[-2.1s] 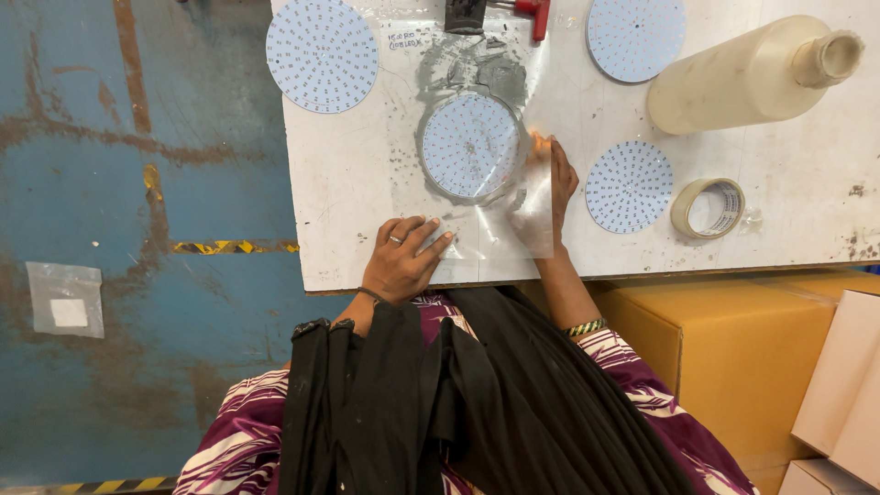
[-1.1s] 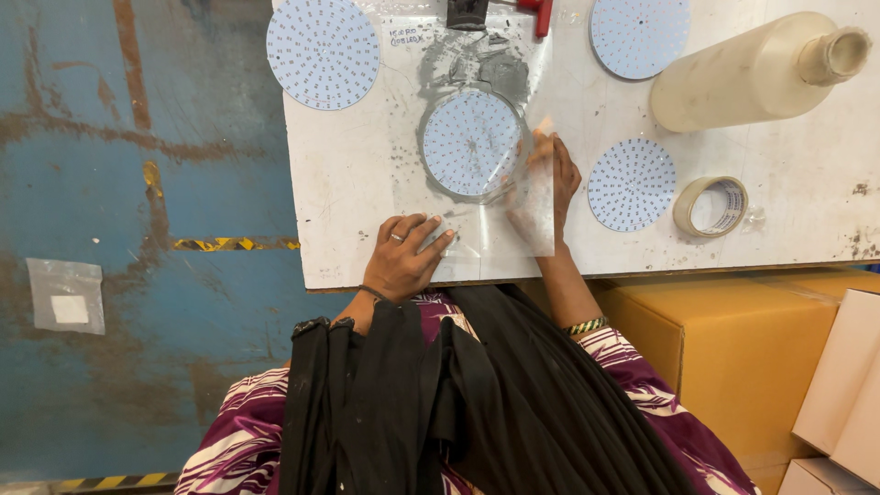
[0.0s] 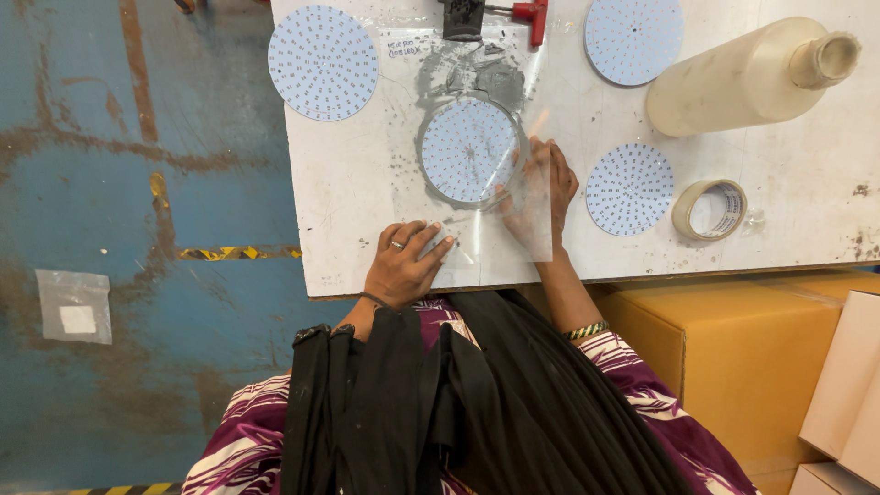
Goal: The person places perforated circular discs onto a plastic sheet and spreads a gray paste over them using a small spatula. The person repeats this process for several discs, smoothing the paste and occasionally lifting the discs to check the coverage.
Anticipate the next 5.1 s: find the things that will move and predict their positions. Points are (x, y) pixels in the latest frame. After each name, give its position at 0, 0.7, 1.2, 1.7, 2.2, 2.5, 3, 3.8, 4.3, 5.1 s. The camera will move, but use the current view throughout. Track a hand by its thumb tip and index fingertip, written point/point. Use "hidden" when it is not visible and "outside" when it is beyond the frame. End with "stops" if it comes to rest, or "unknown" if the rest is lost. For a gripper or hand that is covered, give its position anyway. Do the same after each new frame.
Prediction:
right hand: (500, 188)/(527, 146) (508, 191)/(527, 150) (501, 187)/(526, 152) (500, 188)/(524, 152) stops

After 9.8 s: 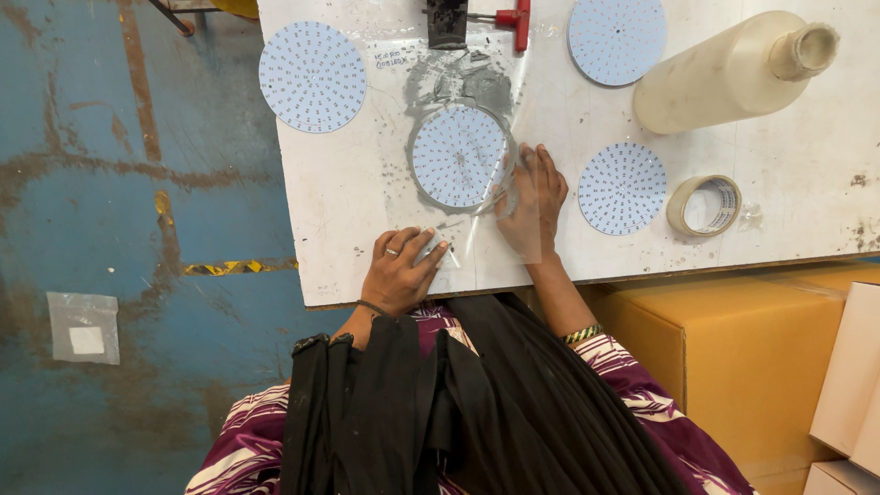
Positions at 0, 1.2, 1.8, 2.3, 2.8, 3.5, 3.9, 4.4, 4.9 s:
small black spatula: (447, 22) (447, 22) (447, 22) (447, 22) (447, 22) (447, 22) (447, 22) (437, 24) (434, 60)
right hand: (506, 194)/(513, 163) (505, 193)/(514, 166) (507, 195)/(515, 160) (508, 195)/(517, 158) (508, 195)/(517, 158) (537, 201)/(530, 177) (570, 110)/(579, 78) (463, 39)/outside (469, 52)/(459, 52)

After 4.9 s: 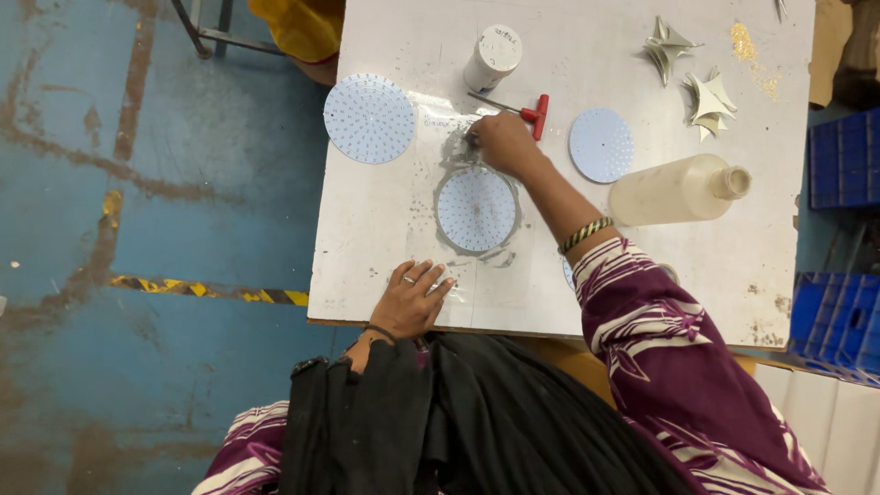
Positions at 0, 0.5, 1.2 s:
small black spatula: (472, 139) (445, 165) (454, 226)
right hand: (484, 142)/(475, 139) (466, 165)/(449, 162) (481, 232)/(457, 223)

